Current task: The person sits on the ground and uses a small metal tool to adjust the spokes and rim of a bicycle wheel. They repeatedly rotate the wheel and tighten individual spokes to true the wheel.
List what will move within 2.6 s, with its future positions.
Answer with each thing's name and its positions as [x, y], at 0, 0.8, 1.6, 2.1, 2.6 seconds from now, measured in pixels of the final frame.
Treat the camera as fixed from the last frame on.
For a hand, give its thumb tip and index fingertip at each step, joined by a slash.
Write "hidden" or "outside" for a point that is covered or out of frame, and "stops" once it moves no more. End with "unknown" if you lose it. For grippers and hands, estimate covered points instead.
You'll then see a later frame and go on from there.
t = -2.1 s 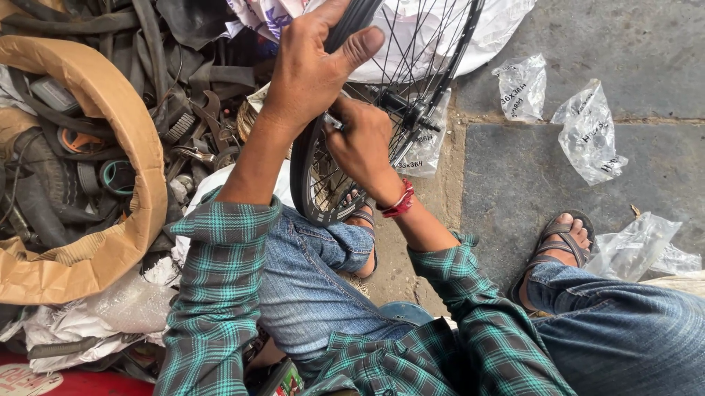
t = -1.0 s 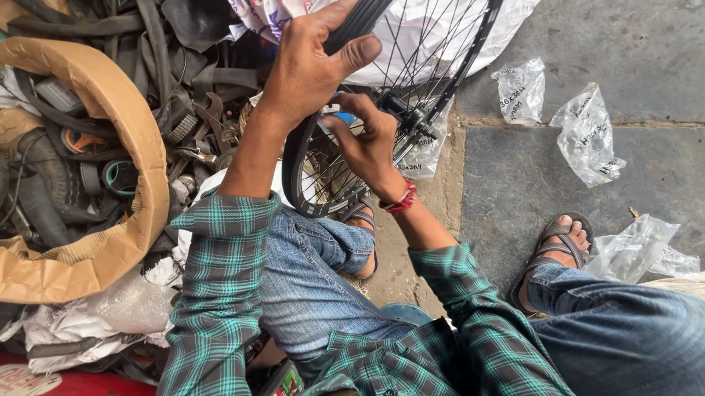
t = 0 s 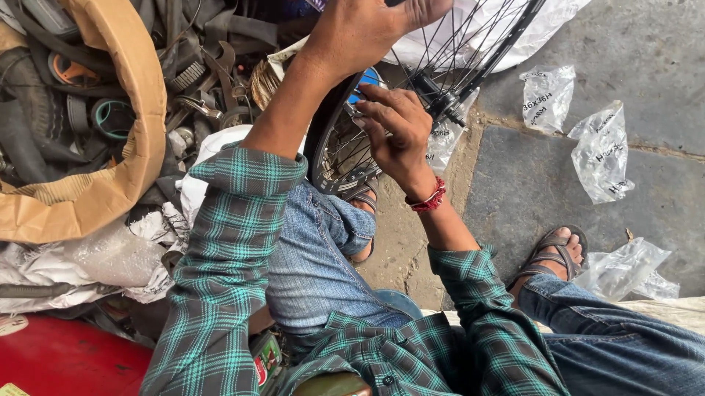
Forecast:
small round metal spoke wrench: [357, 101] [352, 108] [361, 112] [349, 125] [351, 122]
left hand: [413, 5]/outside [432, 27]/[406, 8] [441, 12]/[405, 8] [427, 10]/outside [439, 22]/[406, 5]
right hand: [359, 117]/[361, 104] [342, 121]/[348, 87] [360, 111]/[367, 109] [362, 124]/[352, 108] [349, 128]/[352, 108]

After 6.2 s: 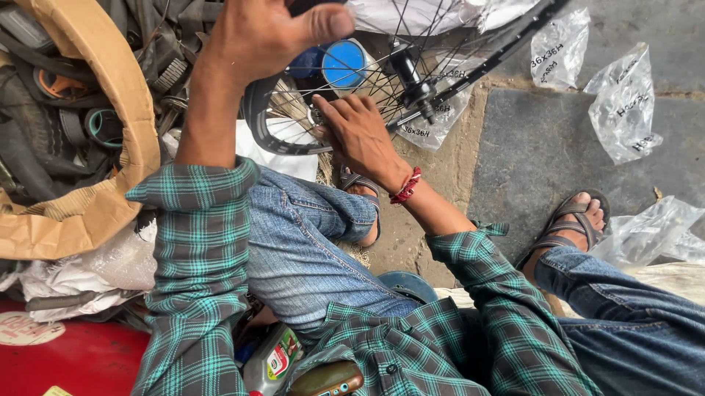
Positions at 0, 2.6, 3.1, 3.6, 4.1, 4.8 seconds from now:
black spoked bicycle wheel: [409, 75] [416, 83] [431, 81] [424, 79] stops
small round metal spoke wrench: [317, 116] [365, 67] [366, 65] [346, 86] [336, 92] [336, 86]
left hand: [332, 38]/[316, 11] [418, 2]/outside [417, 6]/outside [412, 2]/outside [397, 10]/outside [394, 11]/outside
right hand: [321, 131]/[317, 93] [352, 63]/[353, 41] [353, 67]/[379, 59] [357, 83]/[360, 72] [346, 96]/[338, 66] [347, 87]/[332, 68]

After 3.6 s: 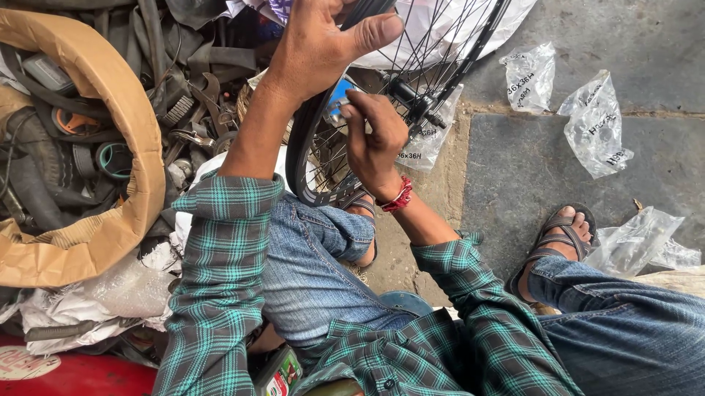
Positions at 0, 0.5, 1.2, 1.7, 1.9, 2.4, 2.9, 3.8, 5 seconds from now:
small round metal spoke wrench: [339, 108] [330, 113] [330, 108] [323, 113] [321, 114] [329, 105] [346, 115] [320, 128] [322, 125]
left hand: [392, 34]/[387, 16] [380, 41]/[377, 7] [378, 41]/[373, 10] [373, 35]/[370, 7] [363, 34]/[365, 7] [378, 31]/[368, 16] [376, 40]/[367, 16] [371, 39]/[362, 21] unknown
right hand: [349, 105]/[352, 94] [340, 116]/[332, 90] [341, 108]/[327, 93] [324, 119]/[316, 91] [318, 121]/[314, 89] [311, 116]/[330, 97] [347, 113]/[348, 96] [322, 143]/[320, 112] [311, 134]/[327, 118]

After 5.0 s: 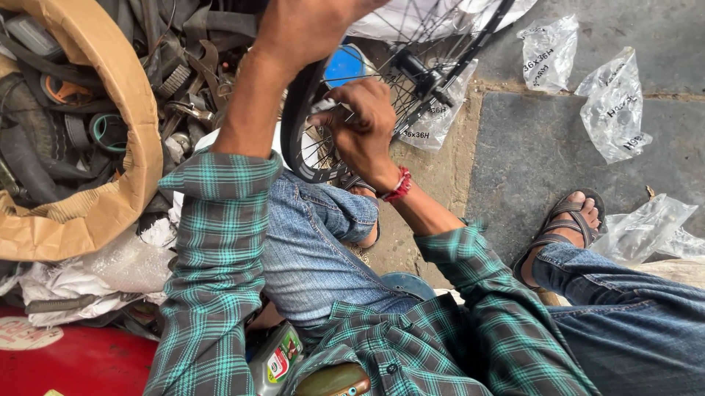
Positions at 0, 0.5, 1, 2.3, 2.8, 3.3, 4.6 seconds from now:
small round metal spoke wrench: [325, 107] [328, 124] [348, 132] [316, 125] hidden hidden hidden
right hand: [313, 116]/[331, 100] [330, 129]/[341, 119] [326, 118]/[334, 113] [318, 143]/[306, 114] [309, 142]/[303, 113] [303, 144]/[298, 107] [312, 147]/[317, 113]

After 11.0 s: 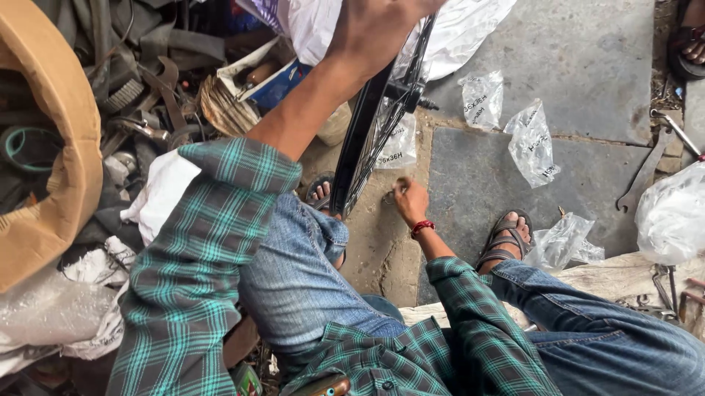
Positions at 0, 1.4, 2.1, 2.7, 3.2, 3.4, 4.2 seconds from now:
black spoked bicycle wheel: [391, 93] [452, 110] [458, 113] stops
small round metal spoke wrench: [390, 195] hidden [410, 200] stops
left hand: outside [418, 88]/[416, 78] [418, 89]/[417, 73] stops
right hand: [394, 180]/[400, 176] [488, 101]/[490, 92] [492, 98]/[489, 91] [502, 90]/[489, 90] [500, 91]/[491, 90] [492, 95]/[492, 88] [482, 101]/[487, 88]

